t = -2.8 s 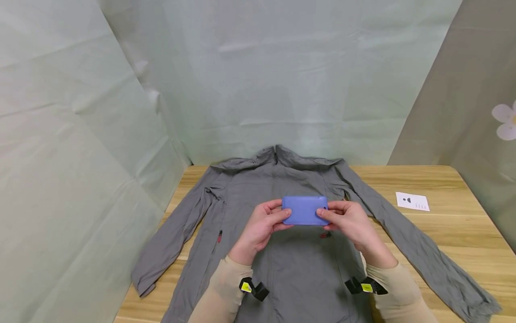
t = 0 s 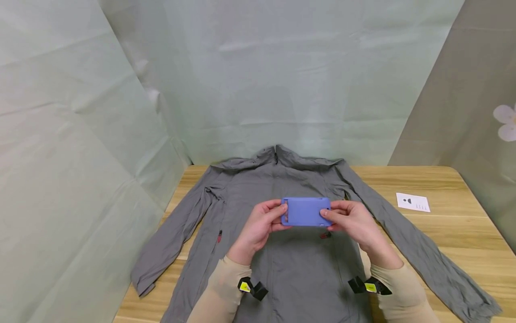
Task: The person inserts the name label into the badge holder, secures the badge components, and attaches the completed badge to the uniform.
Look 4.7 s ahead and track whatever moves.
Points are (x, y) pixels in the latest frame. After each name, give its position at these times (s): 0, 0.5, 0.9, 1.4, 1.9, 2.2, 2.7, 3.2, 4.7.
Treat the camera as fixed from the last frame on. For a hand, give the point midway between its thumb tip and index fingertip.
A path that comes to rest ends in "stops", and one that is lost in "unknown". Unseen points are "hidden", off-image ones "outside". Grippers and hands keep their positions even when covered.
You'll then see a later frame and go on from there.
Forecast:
solid blue badge holder back plate: (309, 212) (311, 211) (316, 209) (324, 210) (330, 210) (332, 212) (321, 228) (313, 237) (314, 241)
blue badge holder frame with clear window: (304, 212) (302, 211) (299, 210) (294, 210) (289, 208) (283, 204) (282, 208) (279, 217) (277, 223)
left hand: (281, 206) (280, 205) (278, 204) (273, 204) (267, 203) (260, 200) (260, 204) (258, 211) (255, 217)
right hand: (314, 210) (318, 209) (324, 207) (333, 207) (339, 208) (342, 211) (329, 226) (319, 237) (318, 242)

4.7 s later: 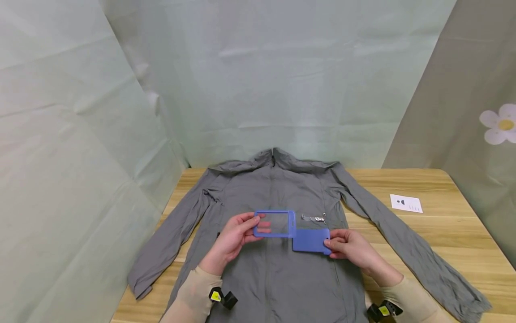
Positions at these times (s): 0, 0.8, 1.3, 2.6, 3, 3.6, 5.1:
blue badge holder frame with clear window: (275, 223) (276, 224) (276, 224) (287, 226) (289, 227) stops
left hand: (254, 218) (255, 219) (256, 219) (266, 220) (269, 221) (268, 223) (266, 224)
right hand: (315, 242) (317, 243) (324, 240) (384, 207) (400, 201) stops

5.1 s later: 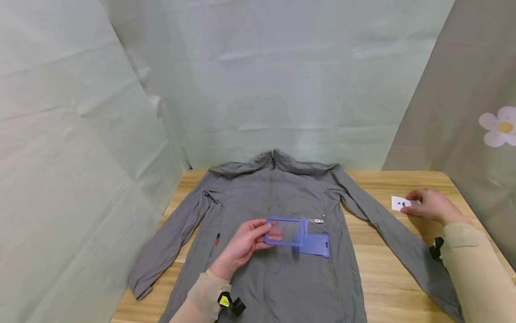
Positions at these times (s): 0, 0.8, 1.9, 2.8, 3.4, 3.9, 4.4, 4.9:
white printed name label card: (405, 205) (405, 204) (407, 206) (408, 206) (401, 197) (384, 197) (367, 199) (357, 200)
right hand: (397, 206) (399, 206) (400, 206) (404, 202) (398, 194) (377, 192) (360, 195) (351, 196)

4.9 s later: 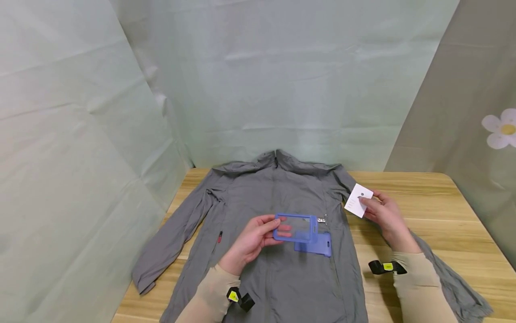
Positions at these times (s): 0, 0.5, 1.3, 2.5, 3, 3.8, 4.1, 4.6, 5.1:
white printed name label card: (359, 200) (350, 200) (344, 202) (335, 204) (336, 201) (336, 200) (336, 198) (332, 196) (332, 198)
right hand: (353, 196) (346, 197) (341, 198) (330, 201) (330, 200) (335, 203) (334, 204) (333, 198) (332, 199)

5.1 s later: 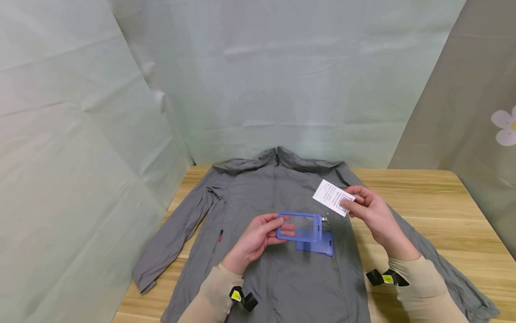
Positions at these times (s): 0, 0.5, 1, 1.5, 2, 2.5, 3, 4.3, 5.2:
white printed name label card: (334, 197) (324, 207) (331, 207) (330, 217) (330, 220) (331, 221) (329, 222) (315, 225) (315, 225)
right hand: (334, 199) (324, 202) (331, 203) (331, 212) (331, 215) (330, 216) (328, 217) (315, 218) (316, 219)

